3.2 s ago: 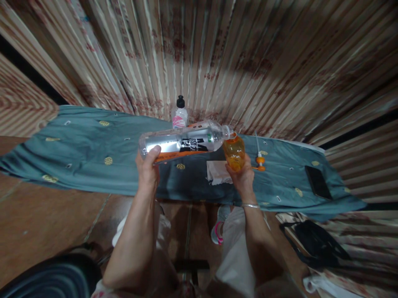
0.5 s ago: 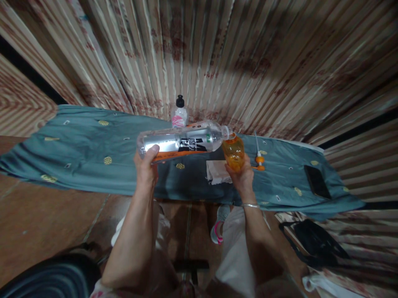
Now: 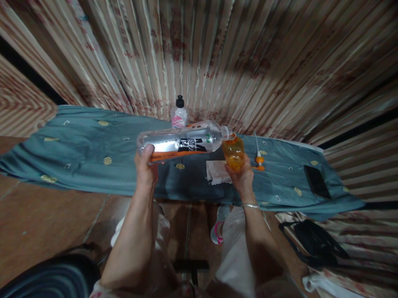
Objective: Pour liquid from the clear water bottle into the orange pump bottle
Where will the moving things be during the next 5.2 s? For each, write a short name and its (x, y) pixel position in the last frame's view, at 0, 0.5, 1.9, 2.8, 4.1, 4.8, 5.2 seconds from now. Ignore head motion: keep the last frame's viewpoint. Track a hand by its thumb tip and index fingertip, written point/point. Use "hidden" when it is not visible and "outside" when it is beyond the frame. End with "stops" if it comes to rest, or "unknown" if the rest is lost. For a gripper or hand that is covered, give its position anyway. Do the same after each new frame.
left hand: (150, 143)/(153, 136) (145, 144)/(154, 145) (144, 144)/(150, 141) (144, 143)/(151, 143) (143, 143)/(148, 135) stops

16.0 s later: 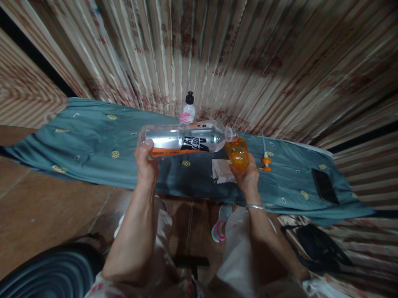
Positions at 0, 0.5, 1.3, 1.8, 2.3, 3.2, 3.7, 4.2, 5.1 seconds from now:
left hand: (147, 137)/(149, 124) (151, 139)/(148, 124) (151, 140)/(150, 127) (148, 138)/(151, 125) (149, 139)/(153, 129) (148, 136)/(153, 134) stops

